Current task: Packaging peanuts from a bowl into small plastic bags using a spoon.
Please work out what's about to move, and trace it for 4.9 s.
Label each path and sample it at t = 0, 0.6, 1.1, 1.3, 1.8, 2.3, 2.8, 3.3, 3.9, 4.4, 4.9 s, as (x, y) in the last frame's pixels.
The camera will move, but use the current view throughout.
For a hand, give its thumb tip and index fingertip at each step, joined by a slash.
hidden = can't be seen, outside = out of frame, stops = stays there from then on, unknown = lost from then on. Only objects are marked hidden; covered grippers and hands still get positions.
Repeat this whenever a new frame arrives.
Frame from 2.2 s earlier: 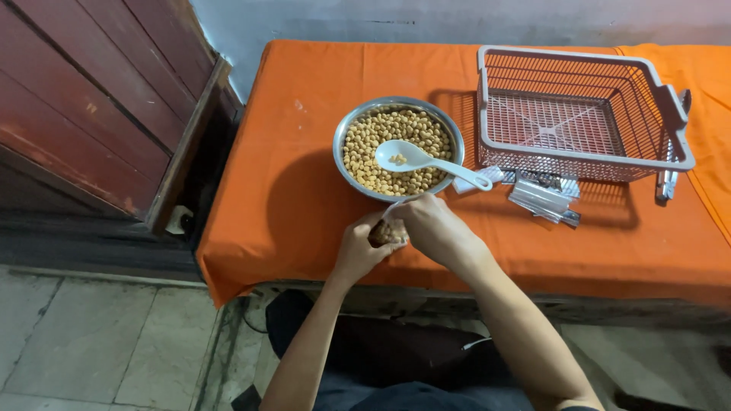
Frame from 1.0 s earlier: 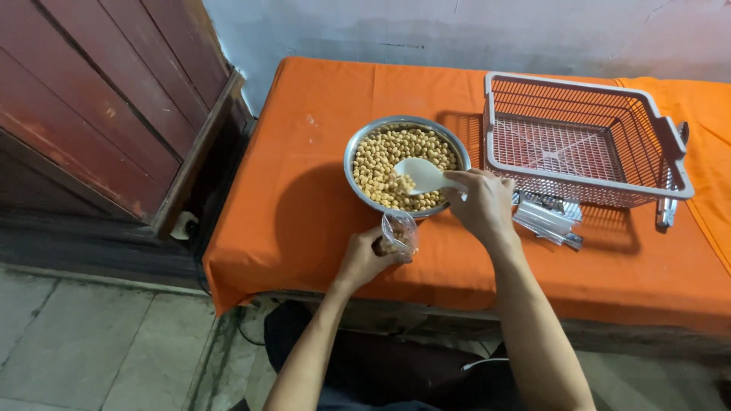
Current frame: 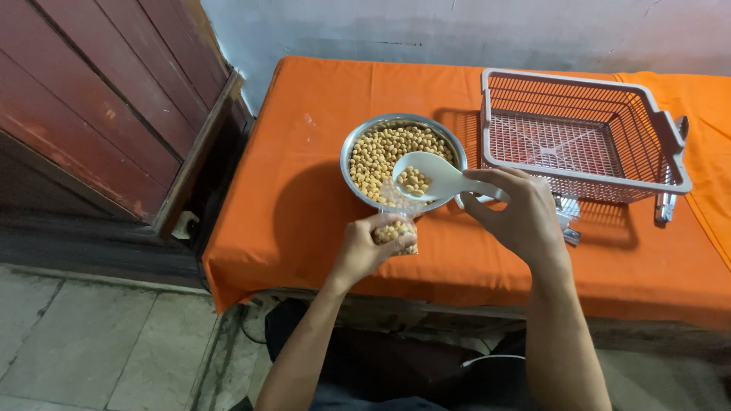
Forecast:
white plastic spoon: (448, 180) (439, 184) (451, 162) (437, 181) (451, 173) (447, 188) (437, 194) (448, 169) (445, 175) (440, 180) (438, 186)
left hand: (420, 243)/(410, 222) (425, 235)/(397, 211) (419, 243)/(399, 209) (420, 249)/(403, 216) (420, 244)/(405, 213) (426, 225)/(398, 205) (428, 221)/(390, 203) (422, 227)/(405, 223) (407, 218)/(401, 218) (419, 226)/(406, 215) (424, 226)/(400, 214)
right hand: (459, 195)/(460, 176) (447, 195)/(455, 185) (462, 174)/(459, 166) (448, 194)/(449, 179) (466, 186)/(468, 173) (457, 204)/(464, 188) (445, 206)/(460, 200) (460, 184)/(467, 179) (453, 188)/(462, 178) (449, 196)/(455, 180) (445, 200)/(461, 190)

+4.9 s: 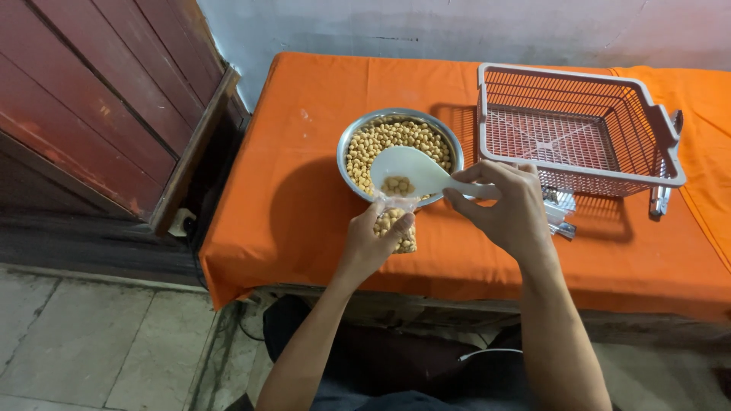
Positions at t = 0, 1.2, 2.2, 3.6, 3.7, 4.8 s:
white plastic spoon: (434, 179) (435, 163) (431, 183) (426, 176) stops
left hand: (421, 219)/(396, 209) (410, 230)/(394, 216) (419, 226)/(394, 205) (413, 246)/(401, 229) (414, 246)/(400, 226) (405, 243)/(403, 219)
right hand: (441, 193)/(457, 183) (440, 174)/(449, 163) (443, 200)/(459, 190) (412, 246)/(407, 227) (413, 246)/(410, 226) (404, 235)/(410, 218)

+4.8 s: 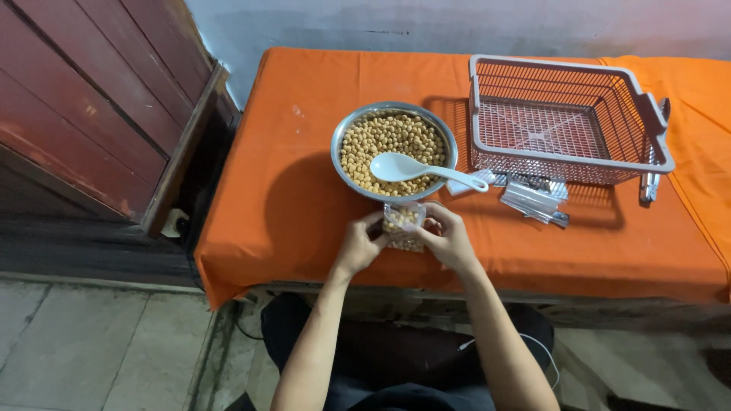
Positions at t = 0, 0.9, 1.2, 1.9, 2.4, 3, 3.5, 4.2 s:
small clear bag of peanuts: (403, 225) (407, 221) (413, 220) (414, 219) (418, 224) stops
left hand: (402, 236)/(400, 212) (415, 238)/(396, 204) (421, 246)/(395, 202) (411, 229)/(401, 207) (413, 214)/(408, 205) (422, 228)/(401, 195) (431, 252)/(410, 218) (432, 258)/(417, 218)
right hand: (401, 228)/(407, 210) (402, 240)/(409, 204) (413, 226)/(413, 209) (410, 241)/(413, 209) (424, 225)/(420, 208) (425, 228)/(426, 219) (442, 198)/(443, 183) (406, 185)/(411, 176)

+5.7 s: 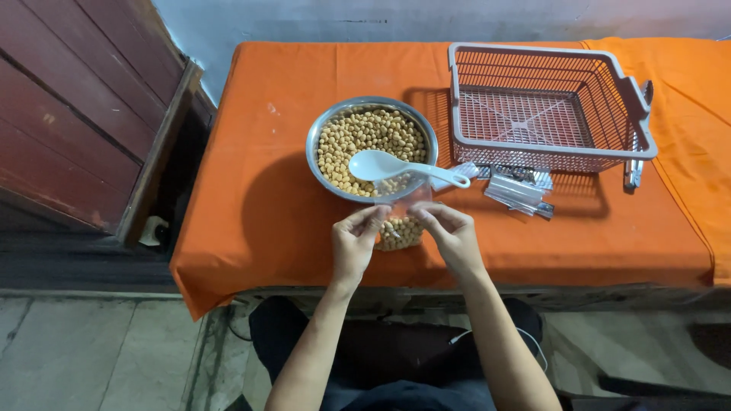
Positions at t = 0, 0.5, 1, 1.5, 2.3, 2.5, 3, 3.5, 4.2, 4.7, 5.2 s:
small clear bag of peanuts: (399, 225) (402, 222) (394, 226) (398, 226) (395, 242) (393, 242) (396, 231) (398, 224) (401, 224) (406, 223) (407, 227)
left hand: (388, 207)/(390, 204) (389, 209)/(385, 203) (371, 197)/(376, 196) (383, 223)/(372, 212) (374, 228)/(375, 226) (394, 276)/(381, 224) (393, 261)/(380, 223) (394, 242)/(379, 240) (395, 241)/(395, 215) (399, 241)/(381, 209) (404, 243)/(391, 219)
right hand: (415, 210)/(411, 208) (419, 206)/(416, 206) (414, 210)/(412, 210) (417, 210)/(412, 210) (392, 265)/(397, 228) (395, 261)/(394, 232) (393, 245)/(397, 229) (399, 229)/(411, 206) (404, 252)/(409, 219) (413, 246)/(422, 216) (465, 226)/(466, 214)

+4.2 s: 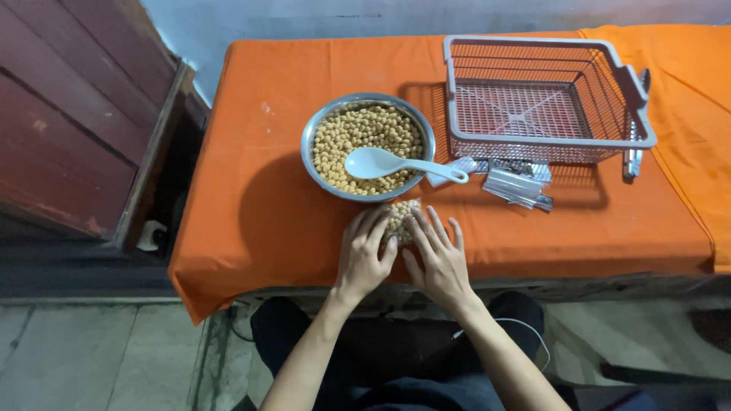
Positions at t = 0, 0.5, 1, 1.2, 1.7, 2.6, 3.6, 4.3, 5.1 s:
small clear bag of peanuts: (400, 221) (405, 221) (407, 224) (415, 226) stops
small dark label sticker: (544, 202) (544, 202) (544, 202) (548, 202) (556, 204) (436, 267) (454, 268) (481, 239) (419, 222)
white square sticker backing: hidden hidden hidden hidden hidden hidden (474, 243) (487, 214) (487, 214)
left hand: (395, 239)/(394, 213) (399, 239)/(379, 207) (404, 241)/(390, 217) (414, 241)/(401, 214) (409, 239)/(396, 218) (426, 262)/(430, 255) (465, 277)/(462, 253) (468, 238)/(468, 226) (402, 230)/(401, 218)
right hand: (404, 250)/(408, 217) (413, 244)/(421, 213) (465, 222)/(466, 209) (540, 207)/(544, 194) (556, 205)/(565, 200) (436, 297)/(444, 255) (488, 247)/(481, 244) (487, 252)/(485, 247) (420, 225)/(419, 216)

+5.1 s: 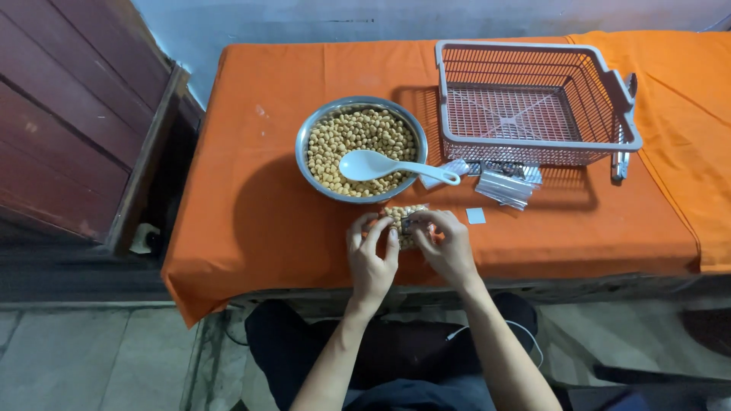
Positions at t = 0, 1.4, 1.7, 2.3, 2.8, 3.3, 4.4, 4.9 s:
small clear bag of peanuts: (404, 225) (407, 229) (406, 233) (409, 236) (424, 236) (501, 186) (470, 125) (469, 121)
small dark label sticker: (409, 224) (406, 228) (406, 234) (407, 240) (422, 245) (515, 184) (471, 127) hidden
left hand: (393, 231)/(392, 220) (389, 224)/(381, 208) (391, 231)/(383, 209) (395, 233)/(384, 209) (410, 233)/(402, 208) (403, 227)/(400, 216) (385, 236)/(386, 227) (384, 236)/(386, 228)
right hand: (410, 227)/(409, 217) (423, 205)/(419, 195) (420, 213)/(409, 204) (417, 245)/(409, 204) (424, 260)/(416, 210) (502, 211)/(497, 163) (481, 138)/(464, 112) (476, 129)/(467, 108)

